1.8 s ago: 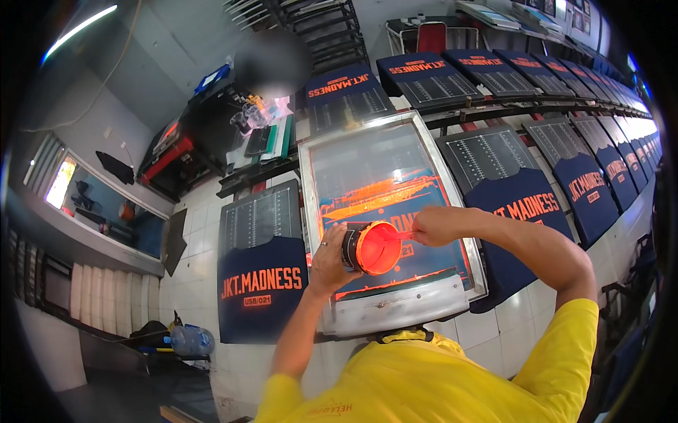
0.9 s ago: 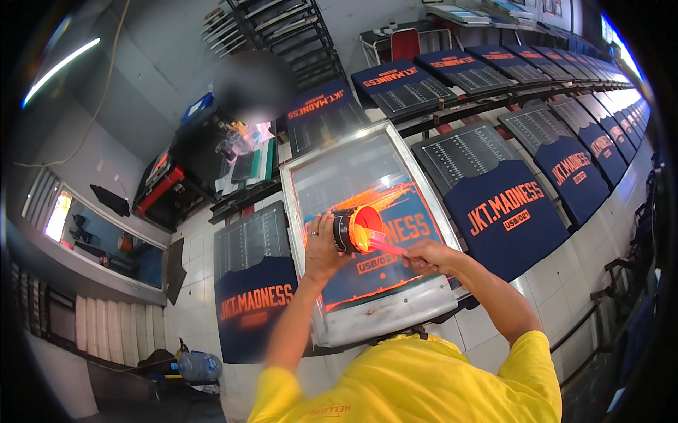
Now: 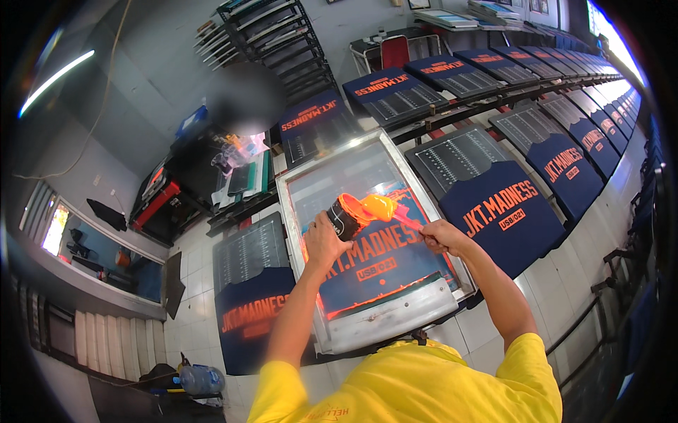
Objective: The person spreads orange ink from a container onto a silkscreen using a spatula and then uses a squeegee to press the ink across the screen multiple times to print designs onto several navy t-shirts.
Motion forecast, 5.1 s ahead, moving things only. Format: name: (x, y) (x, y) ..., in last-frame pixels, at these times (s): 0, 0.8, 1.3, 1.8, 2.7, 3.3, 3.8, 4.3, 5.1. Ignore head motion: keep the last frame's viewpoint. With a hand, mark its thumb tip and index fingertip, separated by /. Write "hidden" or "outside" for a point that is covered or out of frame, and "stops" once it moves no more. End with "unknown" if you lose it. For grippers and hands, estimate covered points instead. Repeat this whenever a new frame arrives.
black tub of orange ink: (347, 217) (351, 210) (323, 206) (297, 208) (320, 206) (326, 200) (345, 205) (355, 208) (346, 210)
pink-red spatula: (403, 219) (416, 210) (374, 227) (332, 253) (415, 219) (418, 221) (412, 200) (380, 200) (384, 232)
left hand: (350, 244)/(327, 216) (358, 221)/(351, 208) (328, 216)/(326, 206) (302, 218)/(299, 206) (326, 217)/(315, 203) (336, 214)/(320, 198) (352, 230)/(328, 202) (351, 229)/(337, 196) (342, 227)/(336, 193)
right hand: (421, 229)/(423, 241) (428, 227)/(431, 232) (390, 252)/(394, 253) (354, 268)/(355, 264) (435, 238)/(437, 235) (436, 244)/(437, 239) (445, 217)/(448, 219) (414, 208)/(414, 203) (408, 240)/(412, 251)

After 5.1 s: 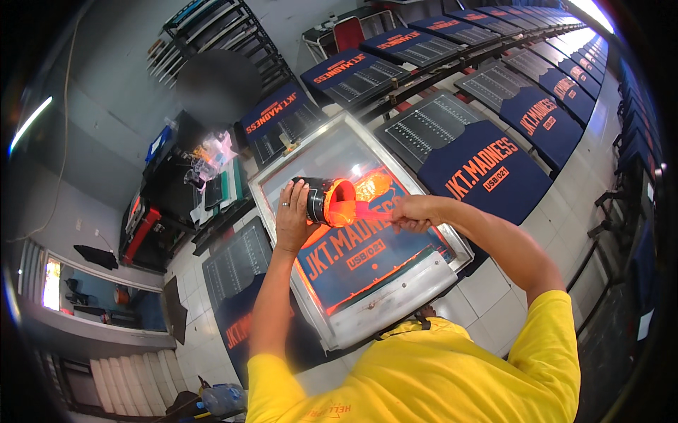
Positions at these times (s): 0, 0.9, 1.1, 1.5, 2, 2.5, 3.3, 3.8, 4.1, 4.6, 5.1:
black tub of orange ink: (322, 201) (321, 205) (321, 202) (328, 190) (299, 187) (277, 191) (271, 204) (291, 200) (307, 203) (313, 209) (306, 213)
pink-red spatula: (366, 216) (373, 205) (387, 194) (400, 182) (383, 198) (350, 222) (327, 239) (361, 196) (355, 180) (342, 203) (337, 225)
left hand: (322, 219)/(308, 186) (330, 230)/(303, 207) (332, 227)/(302, 204) (338, 202)/(317, 186) (309, 199)/(296, 183) (286, 202)/(270, 186) (283, 215)/(267, 203) (306, 222)/(274, 200) (311, 228)/(286, 201) (315, 228)/(290, 200) (314, 230)/(281, 203)
right hand: (392, 220)/(398, 230) (398, 218)/(398, 231) (405, 207)/(403, 220) (418, 197)/(419, 204) (403, 221)/(405, 219) (369, 249)/(372, 242) (360, 236)/(355, 227) (398, 198)/(400, 193) (397, 179)/(405, 176) (370, 201)/(381, 204) (359, 228)/(366, 240)

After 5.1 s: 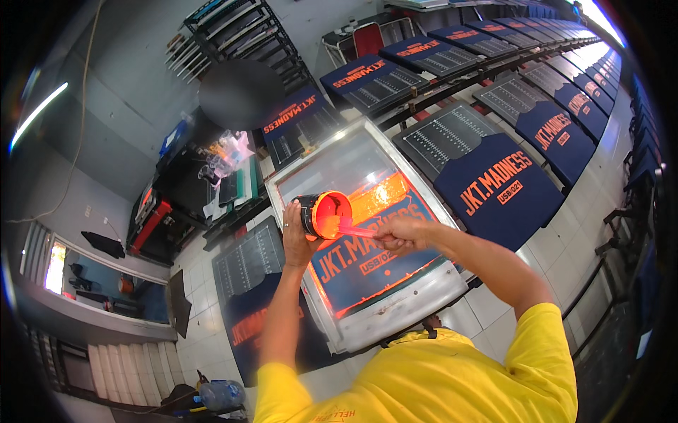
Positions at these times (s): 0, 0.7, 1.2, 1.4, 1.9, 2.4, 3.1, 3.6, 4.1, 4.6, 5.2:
black tub of orange ink: (323, 216) (306, 223) (288, 226) (287, 226) (275, 223) (281, 215) (315, 202) (343, 198) (331, 199) stops
pink-red spatula: (354, 229) (346, 219) (351, 220) (342, 227) (335, 245) (376, 211) (408, 183) (374, 184) (370, 194) (381, 197) (364, 203)
left hand: (330, 233)/(300, 204) (320, 245)/(287, 223) (302, 249)/(267, 232) (301, 240)/(269, 227) (290, 231)/(265, 222) (295, 224)/(279, 215) (331, 216)/(301, 203) (356, 222)/(324, 199) (344, 223)/(311, 202) stops
right hand: (375, 234)/(382, 245) (375, 228)/(378, 243) (375, 227)/(379, 239) (363, 235)/(369, 240) (366, 244)/(361, 233) (408, 205)/(402, 195) (441, 185)/(443, 186) (413, 189)/(414, 187) (421, 202)/(422, 198) (435, 202)/(439, 199) (393, 204)/(410, 215)

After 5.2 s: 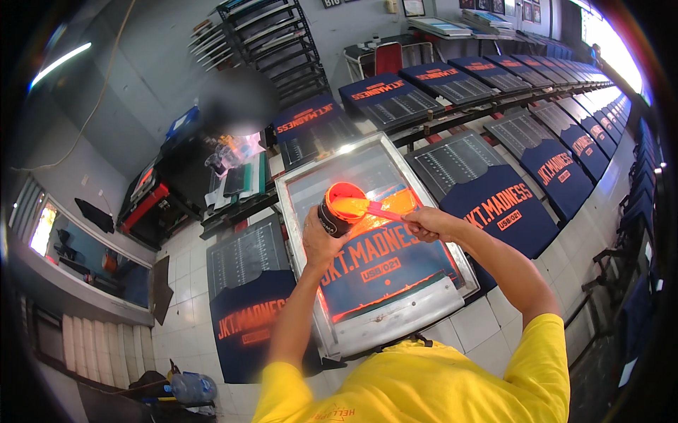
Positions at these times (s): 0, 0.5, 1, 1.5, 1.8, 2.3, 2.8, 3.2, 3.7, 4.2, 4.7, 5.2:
black tub of orange ink: (341, 209) (336, 213) (336, 214) (339, 220) (337, 220) (333, 216) (317, 224) (296, 229) (284, 213) (300, 207) (318, 205) (337, 204)
pink-red spatula: (376, 211) (390, 221) (395, 201) (383, 210) (382, 226) (369, 238) (362, 219) (365, 220) (335, 239) (370, 226) (399, 212) (410, 206)
left hand: (349, 233)/(321, 206) (342, 233)/(315, 206) (340, 234)/(318, 208) (338, 240)/(319, 210) (337, 236)/(318, 207) (336, 236)/(309, 209) (329, 247)/(296, 223) (311, 244)/(281, 227) (298, 227)/(278, 214) (313, 221)/(293, 208) (333, 218)/(312, 204) (351, 217)/(325, 201)
right hand: (403, 216)/(418, 229) (421, 225)/(437, 234) (424, 206)/(439, 211) (406, 209)/(424, 209) (404, 227)/(426, 234) (398, 244)/(415, 257) (393, 230)/(408, 247) (385, 234)/(393, 244) (363, 253)/(371, 254) (395, 243)/(401, 245) (420, 232)/(427, 235) (430, 229)/(436, 234)

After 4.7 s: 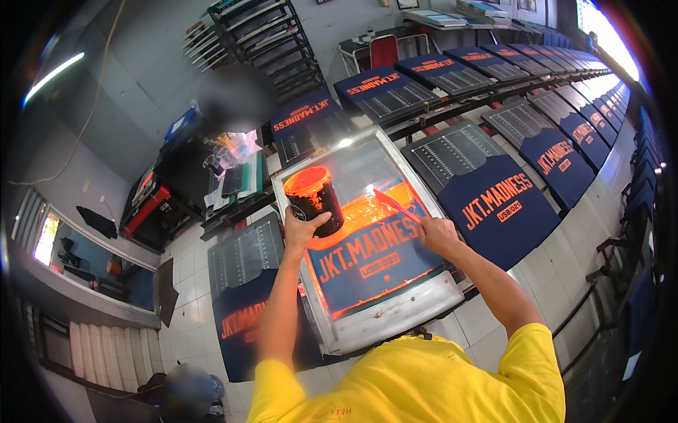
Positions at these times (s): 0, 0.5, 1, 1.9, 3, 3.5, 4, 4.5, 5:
black tub of orange ink: (314, 202) (333, 200) (348, 193) (366, 183) (197, 363) (189, 390) (206, 392) (188, 370) (164, 331)
pink-red spatula: (397, 206) (408, 199) (410, 199) (391, 177) (165, 385) (167, 395) (187, 396) (172, 362) (156, 315)
left hand: (329, 214)/(308, 201) (347, 212)/(322, 198) (360, 217)/(329, 193) (379, 207)/(351, 179) (220, 385)/(190, 367) (200, 388)/(189, 393) (215, 390)/(207, 397) (198, 369)/(185, 377) (176, 337)/(158, 336)
right hand: (418, 225)/(426, 228) (429, 222)/(435, 227) (429, 221)/(436, 226) (398, 156)/(406, 183) (391, 253)/(386, 267) (288, 319)/(295, 327) (239, 351)/(243, 357) (208, 349)/(211, 354) (198, 337)/(201, 340)

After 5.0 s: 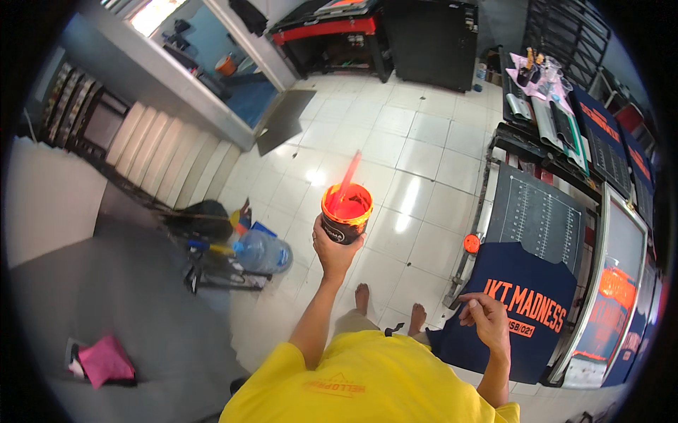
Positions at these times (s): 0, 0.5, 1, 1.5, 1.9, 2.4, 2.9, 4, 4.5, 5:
black tub of orange ink: (345, 214) (348, 175) (369, 179) (393, 187) (402, 192) (424, 198) (438, 215) (434, 219) (415, 211) (395, 202)
pink-red spatula: (346, 180) (374, 154) (398, 161) (433, 168) (448, 173) (467, 141) (472, 142) (464, 144) (448, 144) (439, 162)
left hand: (363, 236)/(323, 214) (355, 202)/(323, 169) (371, 205)/(343, 169) (393, 215)/(376, 172) (387, 223)/(379, 169) (323, 192)/(366, 168) (306, 232)/(355, 189) (306, 255)/(345, 199) (311, 244)/(344, 190) (366, 250)/(366, 184)
right hand: (470, 301)/(461, 301) (391, 278)/(386, 275) (395, 280)/(391, 279) (407, 250)/(426, 234) (380, 232)/(423, 198) (420, 243)/(437, 193) (449, 266)/(437, 211) (446, 263)/(431, 216) (425, 258)/(419, 203) (393, 251)/(415, 201)

